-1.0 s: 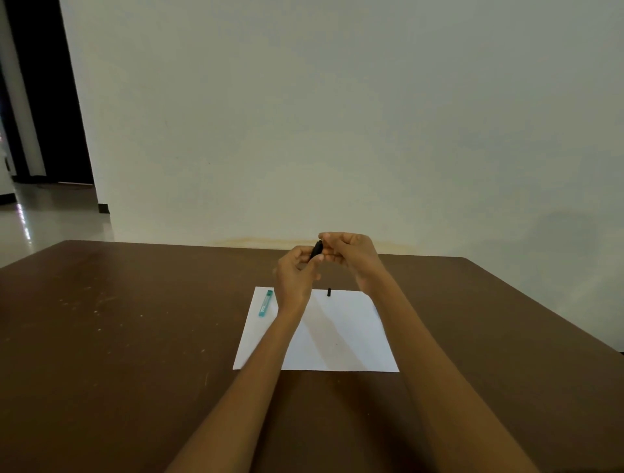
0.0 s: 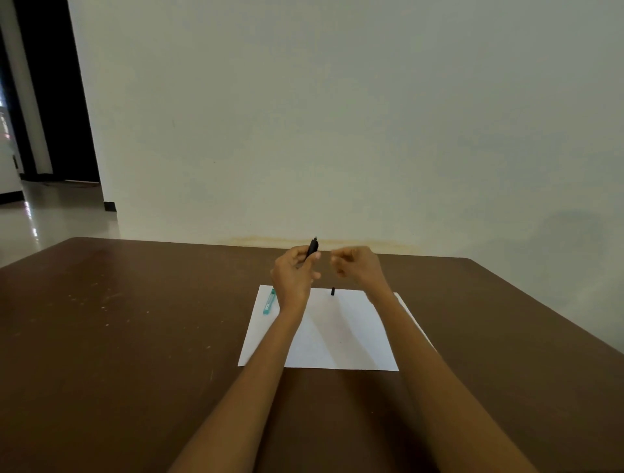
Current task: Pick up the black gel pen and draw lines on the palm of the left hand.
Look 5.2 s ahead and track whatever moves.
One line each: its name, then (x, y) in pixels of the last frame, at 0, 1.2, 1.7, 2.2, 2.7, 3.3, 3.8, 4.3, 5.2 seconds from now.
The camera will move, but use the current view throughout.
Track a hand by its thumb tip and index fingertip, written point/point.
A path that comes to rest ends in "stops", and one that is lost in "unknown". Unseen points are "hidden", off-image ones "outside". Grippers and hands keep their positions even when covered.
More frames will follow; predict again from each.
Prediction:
black pen: (311, 250) (318, 253) (318, 254) (329, 256) (372, 267) (363, 271) stops
small black pen cap: (332, 291) (325, 239) hidden hidden hidden hidden hidden hidden hidden
left hand: (319, 250)/(315, 249) (323, 256)/(321, 250) (323, 256)/(320, 250) (316, 247)/(321, 247) (292, 273)/(320, 266) (298, 271)/(326, 264) (301, 267)/(331, 259) (303, 266)/(333, 258) (306, 264)/(335, 259)
right hand: (335, 259)/(331, 258) (329, 232)/(324, 231) (322, 235)/(322, 243) (335, 229)/(333, 235) (395, 233)/(387, 252) (384, 241)/(381, 256) (385, 238)/(381, 255) stops

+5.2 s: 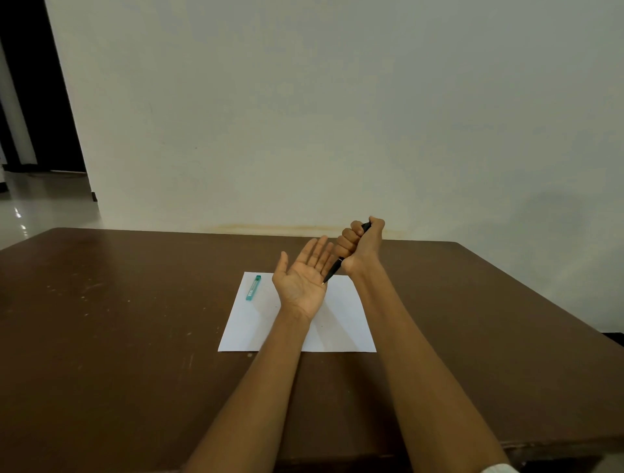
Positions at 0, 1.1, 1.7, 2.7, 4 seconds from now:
black pen: (345, 254) (349, 249) (349, 250) (329, 284) (323, 302)
left hand: (288, 250)/(318, 244) (289, 250)/(319, 244) (290, 249)/(319, 244) (291, 249)/(305, 246) (307, 258)/(301, 252)
right hand: (365, 219)/(362, 238) (373, 215)/(367, 235) (372, 215)/(367, 233) (326, 254)/(324, 261) (342, 244)/(347, 262)

